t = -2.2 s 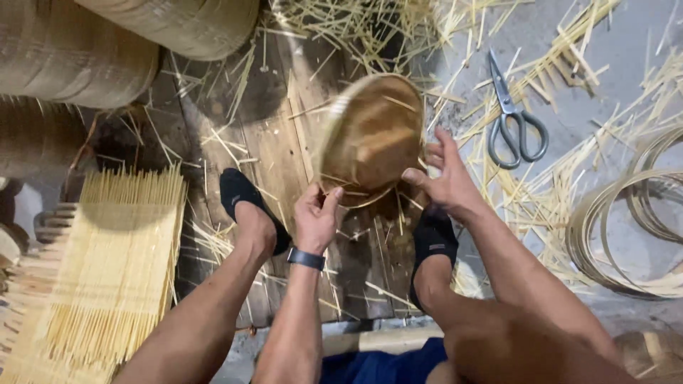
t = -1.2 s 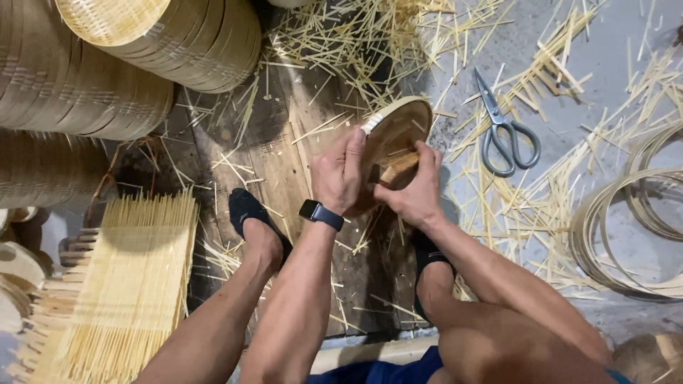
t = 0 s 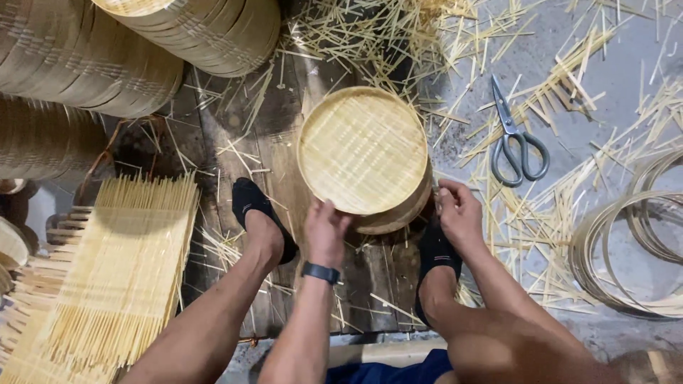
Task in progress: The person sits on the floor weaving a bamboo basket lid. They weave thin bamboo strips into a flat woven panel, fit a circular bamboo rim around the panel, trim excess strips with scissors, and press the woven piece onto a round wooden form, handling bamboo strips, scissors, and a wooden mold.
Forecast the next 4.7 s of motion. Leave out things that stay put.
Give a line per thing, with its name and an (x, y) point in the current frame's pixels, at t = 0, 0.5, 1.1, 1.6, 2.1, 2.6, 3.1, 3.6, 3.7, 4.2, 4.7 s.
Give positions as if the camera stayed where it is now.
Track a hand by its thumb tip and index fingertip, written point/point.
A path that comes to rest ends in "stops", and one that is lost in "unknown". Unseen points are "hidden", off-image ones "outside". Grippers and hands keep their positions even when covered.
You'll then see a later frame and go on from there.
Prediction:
round woven bamboo tray: (363, 151) (378, 151) outside outside outside outside outside outside outside outside outside
woven bamboo panel: (126, 269) (126, 269) (126, 269) (126, 269) (126, 269) (126, 269) (107, 242) (91, 264) stops
left hand: (329, 202)/(329, 199) (344, 221)/(364, 202) outside (161, 5)/outside (164, 20)/outside (192, 274)/(149, 251) (177, 228)/(168, 230) (154, 3)/outside (162, 2)/outside outside outside
right hand: (442, 193)/(437, 186) (432, 221)/(430, 215) (429, 224)/(426, 217) (427, 226)/(426, 219) (433, 220)/(432, 215) (423, 222)/(423, 218) (424, 219)/(426, 216) (432, 225)/(433, 220) stops

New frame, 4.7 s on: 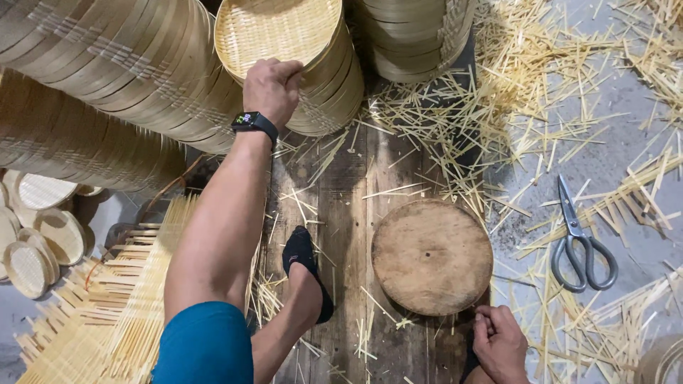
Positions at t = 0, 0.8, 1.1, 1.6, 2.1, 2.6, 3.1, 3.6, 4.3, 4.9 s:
woven bamboo panel: (154, 286) (154, 286) (154, 286) (154, 286) (311, 263) (428, 247) (426, 245) (426, 243) (420, 242) (420, 242)
thin bamboo hoop: hidden hidden hidden hidden hidden hidden hidden hidden outside (470, 252)
left hand: (299, 73)/(301, 65) (303, 98)/(300, 80) (278, 222)/(264, 190) unknown
right hand: (479, 317)/(479, 311) (488, 321)/(488, 318) (490, 315)/(492, 311) (492, 313)/(494, 309) (494, 297)/(486, 293) (505, 277)/(500, 273) (504, 276)/(497, 272) outside outside (590, 240)/(556, 236)

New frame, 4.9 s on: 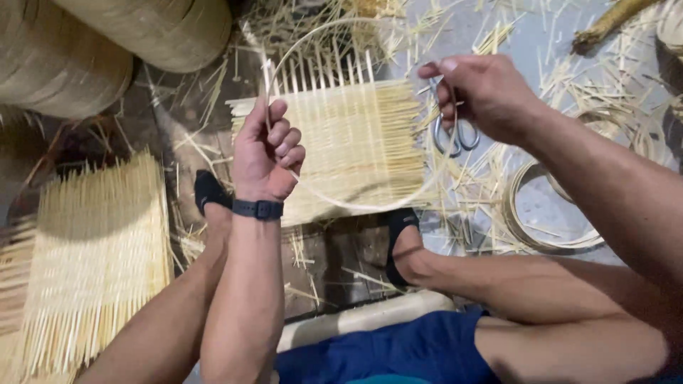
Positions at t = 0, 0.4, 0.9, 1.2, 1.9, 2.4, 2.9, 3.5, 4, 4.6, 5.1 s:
thin bamboo hoop: (360, 114) (333, 110) (341, 191) (366, 210) (328, 136) (343, 147) (322, 135) (339, 154) (341, 158) (337, 167) (340, 165)
left hand: (252, 97)/(271, 109) (239, 114)/(262, 113) (314, 141)/(316, 143) (312, 116)/(329, 166) (217, 125)/(241, 135) (246, 111)/(253, 130) (225, 106)/(231, 127) (283, 161)/(278, 160) (288, 162)/(282, 160) (286, 169)/(280, 167) (288, 172)/(282, 170)
right hand: (443, 66)/(423, 79) (400, 113)/(401, 89) (337, 132)/(335, 118) (334, 165)/(324, 148) (407, 59)/(383, 75) (398, 82)/(381, 102) (400, 99)/(386, 88) (391, 139)/(396, 133) (396, 144)/(399, 139) stops

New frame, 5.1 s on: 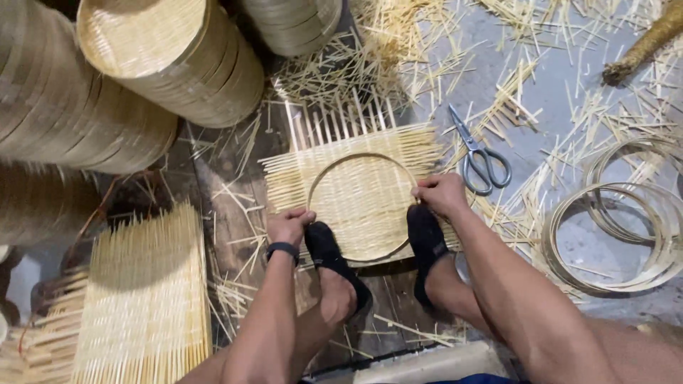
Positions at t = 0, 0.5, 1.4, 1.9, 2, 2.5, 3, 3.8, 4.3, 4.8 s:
round wooden mold: hidden hidden hidden hidden hidden hidden hidden (391, 182) (369, 203) (371, 204)
woven bamboo panel: (360, 201) (370, 183) (389, 181) (379, 190) (376, 191) (368, 210) (351, 204) (402, 194) (381, 196) (379, 197)
thin bamboo hoop: (363, 207) (373, 210) (379, 205) (372, 212) (371, 211) (372, 223) (362, 218) (389, 186) (370, 203) (373, 204)
large metal scissors: (474, 148) (474, 148) (474, 148) (474, 148) (474, 148) (474, 148) (474, 148) (474, 148) (469, 170) (480, 211)
left hand: (312, 215)/(306, 212) (333, 174)/(325, 166) (363, 158)/(363, 154) (361, 153)/(353, 165) (360, 155)/(352, 168) (356, 166)/(349, 174) (315, 172)/(320, 187) (382, 226)/(385, 220) (391, 229)/(374, 177) (389, 225)/(387, 181)
right hand: (416, 191)/(420, 186) (375, 227)/(380, 192) (372, 186)/(368, 171) (376, 156)/(376, 156) (385, 159)/(382, 156) (369, 157)/(372, 164) (321, 162)/(337, 164) (502, 197)/(502, 195) (474, 202)/(488, 187) (467, 229)/(479, 228)

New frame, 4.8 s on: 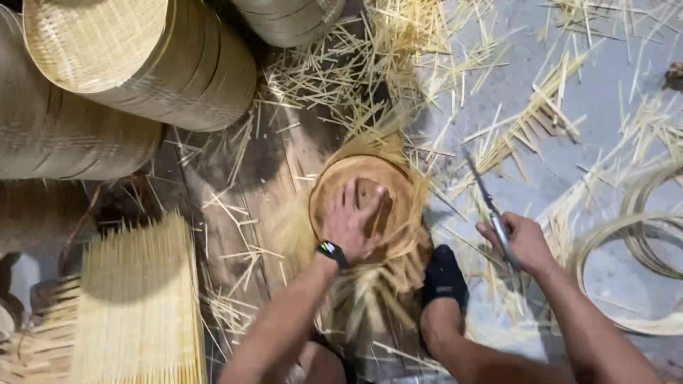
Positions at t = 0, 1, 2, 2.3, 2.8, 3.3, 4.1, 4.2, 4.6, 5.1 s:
round wooden mold: (363, 205) (369, 202) (370, 208) (366, 207) (368, 210) (364, 213) (357, 210) (359, 210) (360, 212) (358, 218)
thin bamboo hoop: (365, 205) (369, 202) (370, 208) (366, 207) (368, 210) (364, 213) (357, 210) (359, 210) (360, 212) (358, 218)
large metal scissors: (493, 211) (420, 166) (430, 169) (430, 178) (431, 171) (424, 172) (404, 164) (401, 164) (417, 171) (417, 177)
left hand: (383, 227)/(381, 179) (387, 233)/(389, 194) (386, 223)/(347, 180) (385, 219)/(335, 180) (377, 229)/(349, 177) (363, 239)/(360, 183) (385, 233)/(361, 190) (383, 236)/(364, 193) (368, 254)/(373, 210) (380, 236)/(349, 190)
right hand: (477, 227)/(493, 224) (440, 174)/(457, 161) (451, 188)/(458, 172) (439, 195)/(458, 180) (450, 182)/(459, 172) (440, 185)/(449, 169) (437, 173)/(441, 171) (434, 169)/(437, 173) (436, 176)/(446, 175) (438, 177)/(442, 173)

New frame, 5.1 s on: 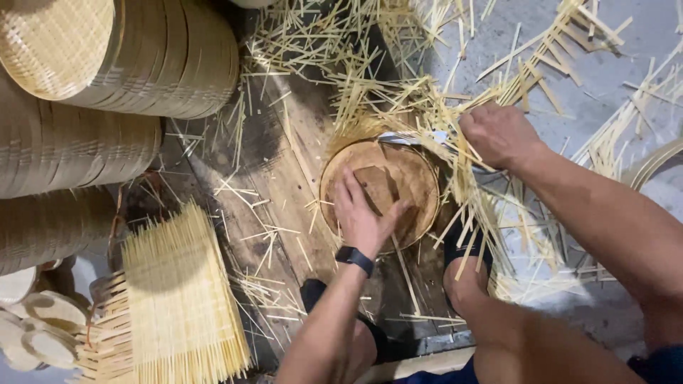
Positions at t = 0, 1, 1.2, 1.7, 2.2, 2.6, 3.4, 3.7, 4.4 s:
round wooden mold: (380, 192) (389, 193) (386, 194) (388, 197) (404, 198) (407, 197) (399, 200) (401, 199) (384, 171)
woven bamboo panel: (380, 194) (389, 195) (386, 196) (389, 199) (404, 200) (407, 199) (399, 201) (401, 201) (377, 172)
thin bamboo hoop: (380, 192) (389, 193) (386, 194) (388, 197) (404, 198) (407, 197) (399, 200) (401, 199) (379, 172)
large metal scissors: (442, 138) (437, 131) (444, 135) (523, 72) (641, 129) stops
left hand: (408, 208)/(366, 162) (397, 220)/(404, 164) (385, 227)/(410, 172) (393, 226)/(408, 177) (369, 141)/(364, 151) (402, 138)/(387, 134) (344, 196)/(339, 194) (340, 197)/(340, 194) (351, 228)/(351, 215)
right hand: (471, 130)/(477, 123) (490, 100)/(480, 104) (498, 109)/(488, 113) (525, 106)/(539, 108) (512, 179)/(514, 165) (450, 178)/(457, 174) (470, 190)/(473, 181) (460, 196)/(463, 192) (414, 205)/(454, 148)

